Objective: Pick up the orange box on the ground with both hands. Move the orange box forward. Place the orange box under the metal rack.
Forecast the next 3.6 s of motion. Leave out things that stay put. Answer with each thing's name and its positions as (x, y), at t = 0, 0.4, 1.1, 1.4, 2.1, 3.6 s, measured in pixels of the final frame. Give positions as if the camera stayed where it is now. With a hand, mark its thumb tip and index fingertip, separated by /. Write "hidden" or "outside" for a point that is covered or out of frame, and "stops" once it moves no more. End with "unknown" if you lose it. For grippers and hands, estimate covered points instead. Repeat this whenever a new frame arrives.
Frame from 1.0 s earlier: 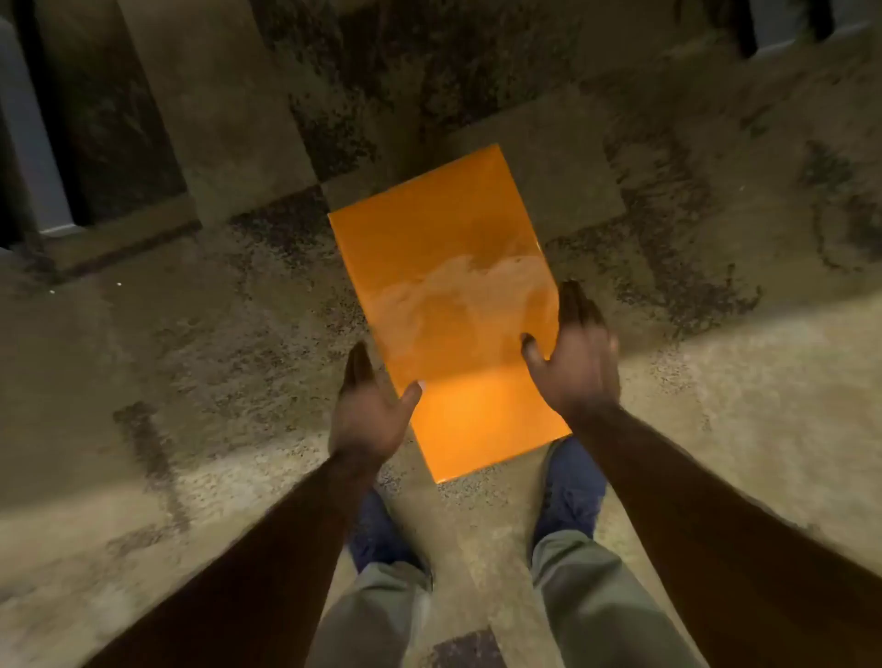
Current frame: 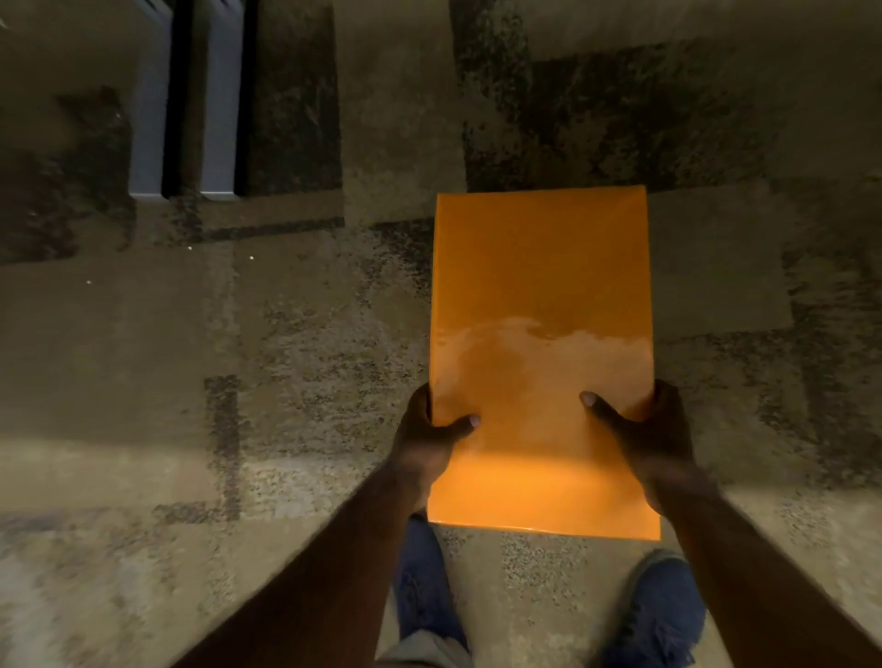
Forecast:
orange box: (543, 361) (453, 255) (415, 225) (414, 226) (414, 225) (285, 87)
left hand: (476, 420)/(451, 391) (394, 313)/(369, 290) (361, 259)/(338, 242) (360, 259)/(331, 242) (359, 308)/(332, 290) (212, 126)/(197, 121)
right hand: (586, 394)/(628, 376) (488, 298)/(539, 277) (450, 259)/(496, 238) (446, 264)/(491, 238) (457, 304)/(488, 287) (312, 148)/(348, 113)

